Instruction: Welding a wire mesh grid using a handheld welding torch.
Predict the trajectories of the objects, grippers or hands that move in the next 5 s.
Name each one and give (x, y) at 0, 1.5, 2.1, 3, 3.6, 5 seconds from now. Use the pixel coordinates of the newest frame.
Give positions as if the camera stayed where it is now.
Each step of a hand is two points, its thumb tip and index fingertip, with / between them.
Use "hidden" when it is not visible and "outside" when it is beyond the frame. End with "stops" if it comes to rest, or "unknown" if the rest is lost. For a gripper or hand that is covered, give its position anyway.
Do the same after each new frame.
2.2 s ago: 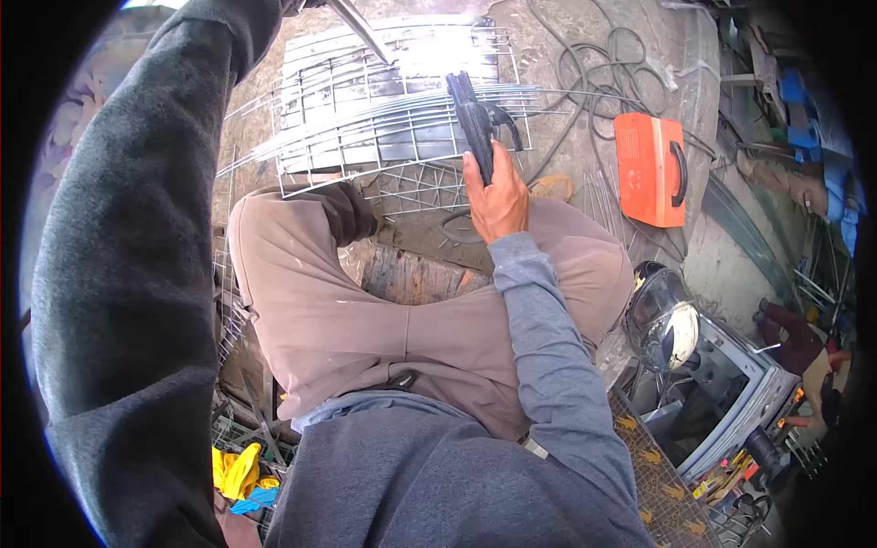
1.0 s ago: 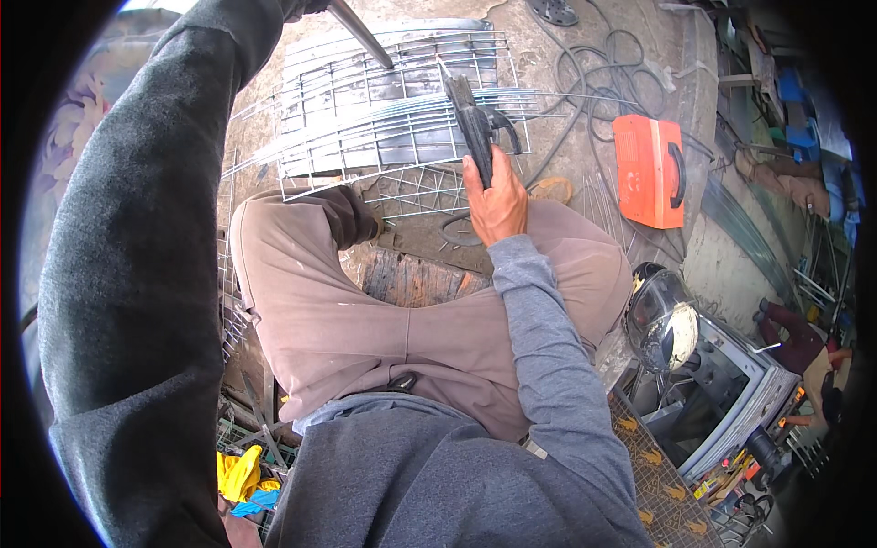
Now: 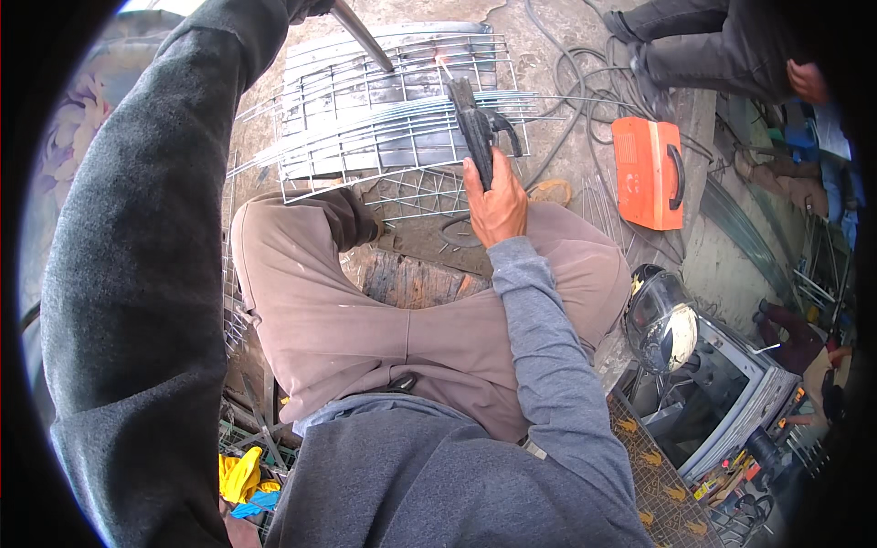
black welding electrode holder: (474, 130) (477, 127) (445, 129) stops
right hand: (468, 164)/(490, 149) (468, 163)/(488, 146) (445, 167)/(466, 146) stops

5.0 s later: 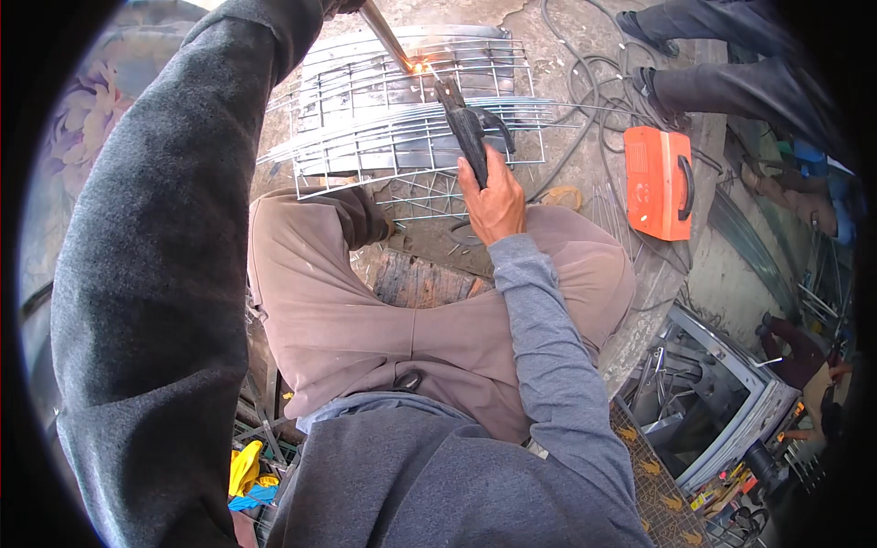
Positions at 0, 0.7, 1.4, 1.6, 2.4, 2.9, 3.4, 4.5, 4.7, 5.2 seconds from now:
black welding electrode holder: (466, 130) (459, 130) (463, 130) (464, 127) (458, 129) (471, 126) (498, 122) (604, 165) (616, 194) (533, 155)
short steel tube: (382, 32) (383, 31) (387, 31) (384, 30) (385, 30) (384, 33) (387, 32) (385, 37) (382, 50) (280, 192)
left hand: outside outside outside outside outside outside outside outside outside (206, 194)/(221, 210)
right hand: (461, 166)/(482, 146) (458, 167)/(479, 149) (464, 165)/(485, 146) (460, 163)/(480, 145) (458, 167)/(478, 148) (465, 160)/(483, 144) (482, 154)/(503, 142) (563, 189)/(576, 179) (578, 213)/(582, 203) (503, 184)/(513, 186)

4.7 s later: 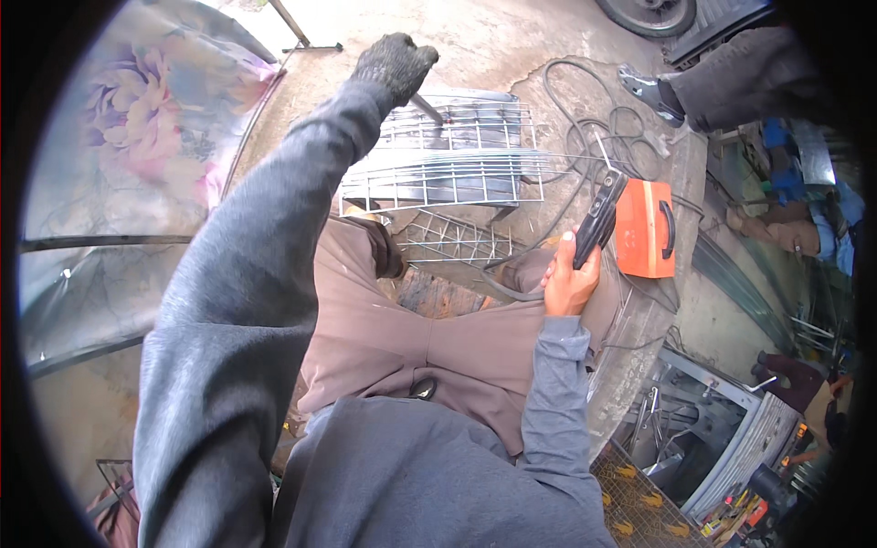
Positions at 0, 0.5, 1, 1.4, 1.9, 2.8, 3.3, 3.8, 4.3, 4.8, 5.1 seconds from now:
black welding electrode holder: (598, 219) (532, 193) (489, 189) (489, 197) (507, 203) (511, 205) (512, 203) (505, 202) (499, 202) (484, 189) (478, 182)
short steel tube: (422, 103) (334, 199) (335, 208) (340, 207) (348, 208) (350, 211) (350, 205) (349, 200) (347, 198) (341, 171) (352, 130)
left hand: (436, 56)/(411, 60) (272, 186)/(278, 205) (286, 209)/(291, 226) (277, 215)/(286, 232) (286, 230)/(289, 238) (295, 251)/(281, 217) (289, 228)/(288, 241) (283, 218)/(288, 242) (294, 225)/(291, 234) (280, 173)/(289, 191) (331, 97)/(323, 124)
right hand: (568, 234)/(572, 230) (508, 217)/(516, 220) (469, 214)/(483, 201) (467, 218)/(479, 211) (476, 220)/(487, 218) (476, 221)/(490, 221) (477, 221)/(490, 221) (474, 220)/(485, 220) (470, 222)/(480, 218) (462, 210)/(477, 211) (459, 207)/(472, 205)

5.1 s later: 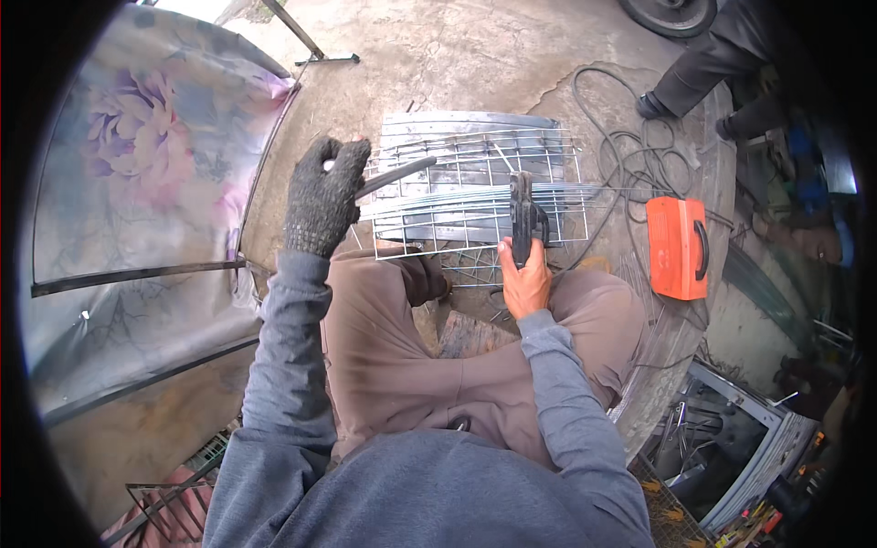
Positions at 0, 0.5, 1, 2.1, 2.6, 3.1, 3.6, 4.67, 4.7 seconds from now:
short steel tube: (391, 177) (418, 166) (425, 177) (418, 180) (418, 178) (421, 173) (408, 164) (418, 141) (418, 141)
left hand: (364, 140)/(356, 169) (406, 154)/(383, 169) (411, 167)/(392, 183) (400, 174)/(386, 188) (399, 167)/(381, 185) (408, 155)/(387, 170) (394, 126)/(376, 142) (407, 72)/(386, 96) (406, 71)/(384, 94)

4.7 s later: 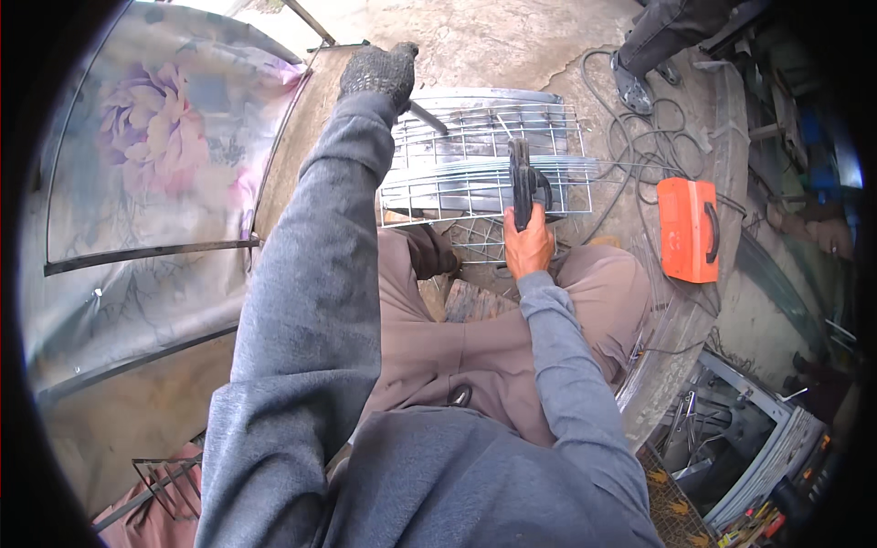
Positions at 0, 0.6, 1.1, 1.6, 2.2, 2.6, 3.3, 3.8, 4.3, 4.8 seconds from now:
black welding electrode holder: (522, 184) (525, 184) (525, 192) (524, 185) (509, 180) (507, 179) stops
left hand: (410, 47)/(391, 70) (406, 51)/(406, 50) (445, 36)/(418, 52) (422, 36)/(405, 56) (422, 62)/(430, 39) (416, 18)/(412, 51) stops

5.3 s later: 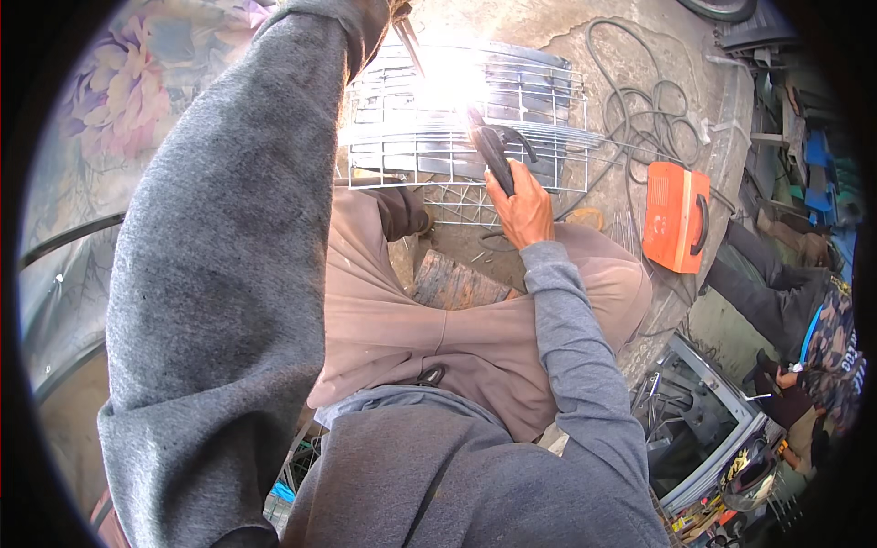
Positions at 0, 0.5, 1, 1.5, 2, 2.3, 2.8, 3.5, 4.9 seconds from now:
black welding electrode holder: (491, 147) (482, 135) (484, 120) (530, 125) (520, 123) (530, 128) (477, 130) (494, 148) hidden
short steel tube: (410, 47) (391, 43) (377, 41) (387, 48) (378, 46) (386, 45) (350, 65) (409, 51) (404, 49)
right hand: (490, 179)/(506, 166) (479, 175)/(494, 167) (476, 158)/(494, 152) (517, 152)/(526, 154) (506, 149)/(518, 147) (517, 150)/(531, 146) (472, 165)/(487, 151) (495, 179)/(512, 160) unknown

